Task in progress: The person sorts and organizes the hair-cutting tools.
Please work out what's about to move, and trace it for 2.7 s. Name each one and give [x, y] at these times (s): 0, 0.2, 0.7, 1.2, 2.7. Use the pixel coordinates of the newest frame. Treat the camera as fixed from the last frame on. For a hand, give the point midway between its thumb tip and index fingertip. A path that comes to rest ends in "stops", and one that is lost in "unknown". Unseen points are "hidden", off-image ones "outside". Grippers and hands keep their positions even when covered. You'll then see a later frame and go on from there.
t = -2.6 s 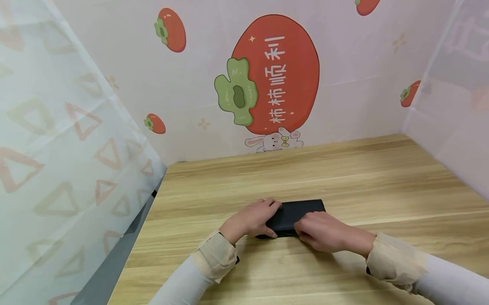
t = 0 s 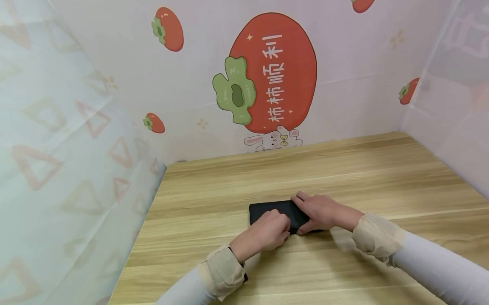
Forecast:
left hand: [282, 236] [278, 236] [268, 237] [254, 236] [242, 213]

